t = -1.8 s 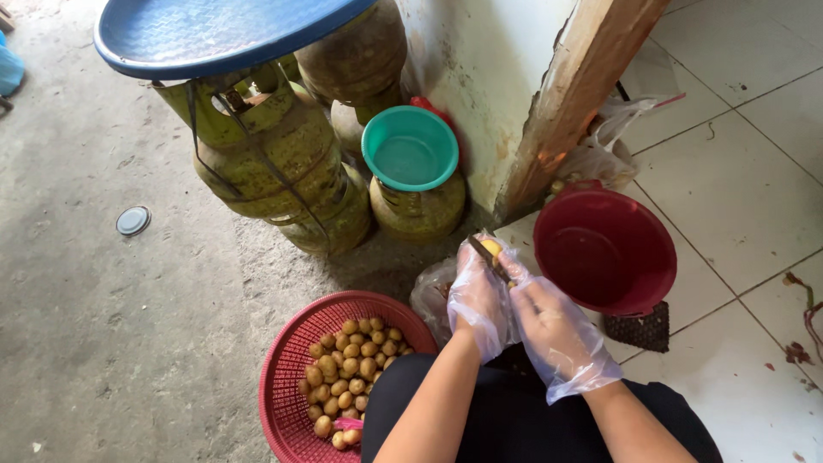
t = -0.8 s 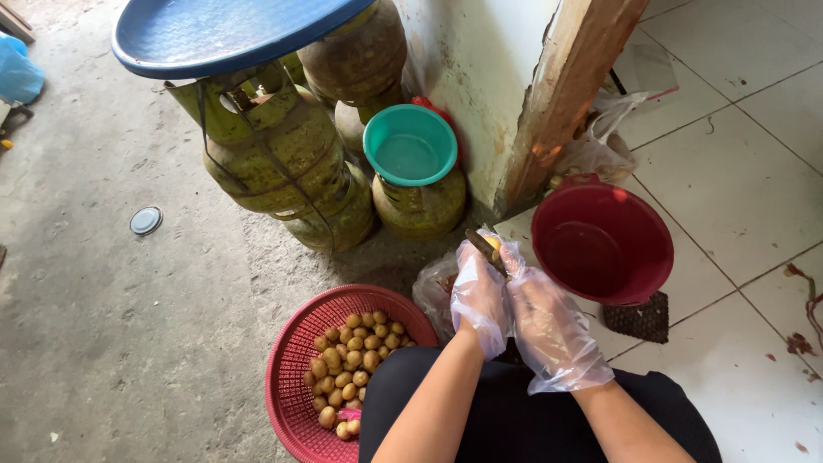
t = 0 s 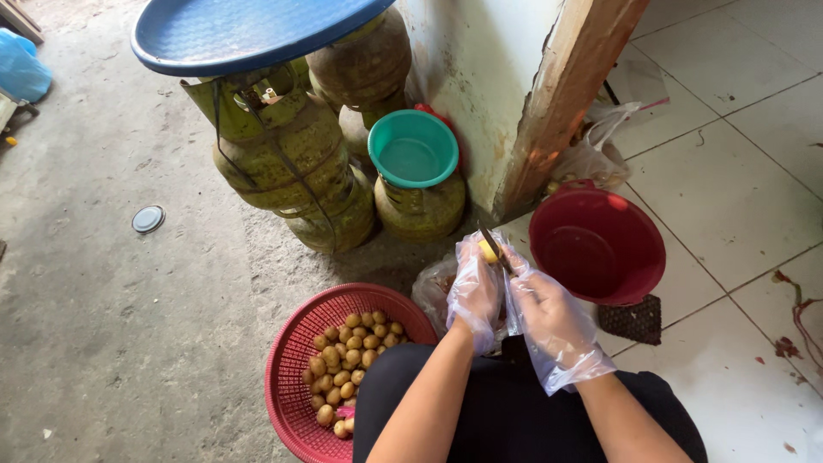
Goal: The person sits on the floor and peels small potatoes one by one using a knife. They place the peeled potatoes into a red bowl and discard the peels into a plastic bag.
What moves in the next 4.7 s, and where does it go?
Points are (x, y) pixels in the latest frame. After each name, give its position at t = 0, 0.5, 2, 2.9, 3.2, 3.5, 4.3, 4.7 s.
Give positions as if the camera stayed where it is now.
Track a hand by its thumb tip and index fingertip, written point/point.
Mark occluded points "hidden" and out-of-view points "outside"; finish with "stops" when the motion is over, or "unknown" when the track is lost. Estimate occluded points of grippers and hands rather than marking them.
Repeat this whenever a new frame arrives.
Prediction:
small kitchen knife: (498, 253) (521, 245) (513, 242) (499, 251) (487, 260) (485, 260) (493, 259) (494, 258)
small yellow peeled potato: (489, 251) (509, 261) (499, 258) (489, 257) (485, 251) (484, 252) (489, 254) (490, 260)
left hand: (480, 248)/(495, 245) (509, 258)/(507, 246) (486, 248)/(495, 245) (471, 242)/(488, 245) (473, 242)/(485, 243) (493, 249)/(492, 245) (489, 249)/(494, 245) (471, 237)/(488, 240)
right hand: (514, 285)/(510, 272) (531, 274)/(521, 246) (529, 277)/(520, 247) (515, 282)/(505, 249) (514, 291)/(502, 257) (512, 294)/(502, 266) (517, 290)/(505, 259) (518, 289)/(508, 270)

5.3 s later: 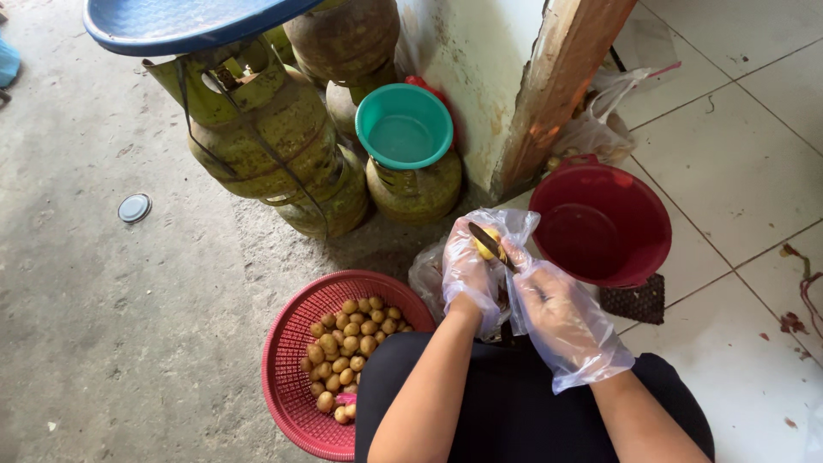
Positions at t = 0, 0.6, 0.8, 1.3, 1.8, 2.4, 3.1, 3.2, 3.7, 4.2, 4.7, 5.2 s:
small kitchen knife: (494, 247) (498, 245) (530, 229) (514, 244) (509, 251) (519, 232) (511, 249) (510, 247) (508, 247) (518, 238) (525, 230) (488, 243)
small yellow peeled potato: (487, 243) (488, 243) (500, 250) (498, 249) (490, 248) (501, 255) (494, 248) (495, 245) (495, 244) (510, 250) (467, 234) (470, 237)
left hand: (484, 238)/(495, 240) (465, 223)/(486, 230) (472, 223)/(494, 234) (476, 224)/(495, 234) (480, 232)/(491, 237) (481, 232)/(494, 241) (486, 228)/(494, 236) (481, 226)/(495, 235) (484, 219)/(494, 231) (491, 224)/(502, 240) (451, 218)/(476, 221) (473, 235)/(475, 234)
right hand: (520, 281)/(507, 243) (525, 276)/(517, 257) (544, 262)/(533, 234) (537, 273)/(526, 268) (538, 283)/(530, 282) (542, 269)/(534, 261) (535, 280)/(520, 245) (537, 280)/(522, 245) (537, 282)/(525, 262) (541, 274)/(531, 251) (540, 252)/(524, 233) (516, 273)/(506, 246)

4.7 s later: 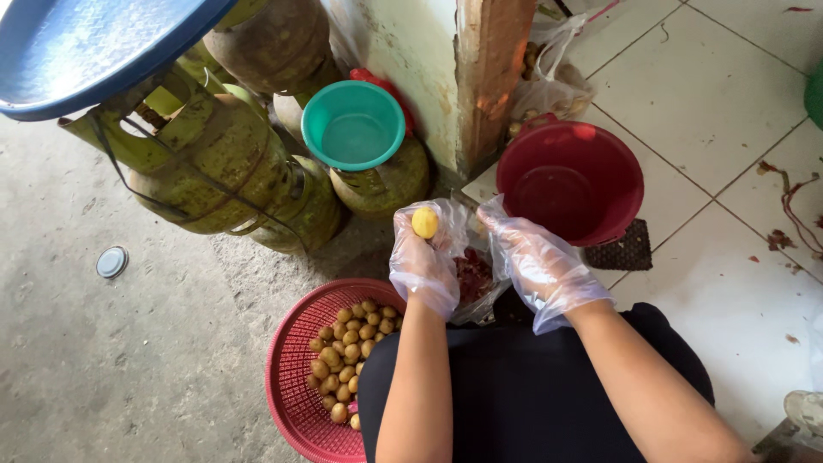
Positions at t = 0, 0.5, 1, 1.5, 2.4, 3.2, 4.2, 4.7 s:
small kitchen knife: (478, 210) (441, 231) (445, 235) (441, 239) (449, 237) (449, 228) (449, 224) (457, 209)
small yellow peeled potato: (424, 223) (433, 222) (440, 226) (439, 226) (444, 227) (448, 224) (448, 230) (414, 225)
left hand: (405, 209)/(430, 208) (435, 220)/(438, 218) (432, 221)/(442, 217) (418, 217)/(443, 212) (416, 209)/(439, 219) (421, 209)/(442, 207) (432, 210)/(444, 220) (388, 216)/(424, 205)
right hand: (497, 229)/(478, 212) (474, 257)/(460, 231) (475, 260)/(458, 230) (473, 262)/(460, 241) (481, 262)/(463, 236) (482, 259)/(476, 253) (482, 253)/(461, 221) (493, 242)/(470, 212)

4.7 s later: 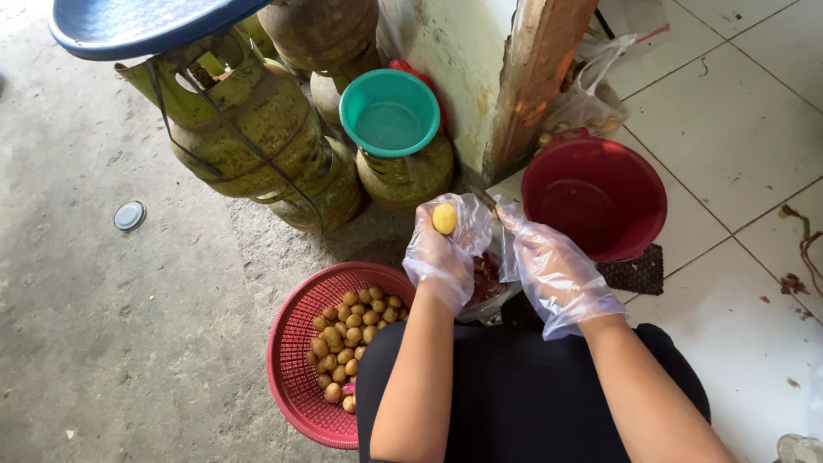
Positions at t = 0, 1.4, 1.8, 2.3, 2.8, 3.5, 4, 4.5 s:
small kitchen knife: (492, 207) (510, 224) (518, 219) (649, 185) (618, 177) (596, 181) (539, 214) (487, 264)
small yellow peeled potato: (444, 219) (454, 223) (450, 220) (543, 220) (539, 203) (543, 213) (546, 220) (546, 220)
left hand: (421, 206)/(456, 202) (436, 211)/(462, 209) (435, 211)/(458, 208) (555, 231)/(547, 217) (538, 201)/(546, 214) (557, 168)/(557, 166) (417, 188)/(429, 175) (348, 344)/(346, 341)
right hand: (523, 244)/(504, 212) (529, 244)/(519, 246) (561, 236)/(542, 210) (652, 219)/(653, 192) (627, 214)/(625, 182) (605, 231)/(613, 201) (551, 252)/(551, 220) (497, 287)/(493, 265)

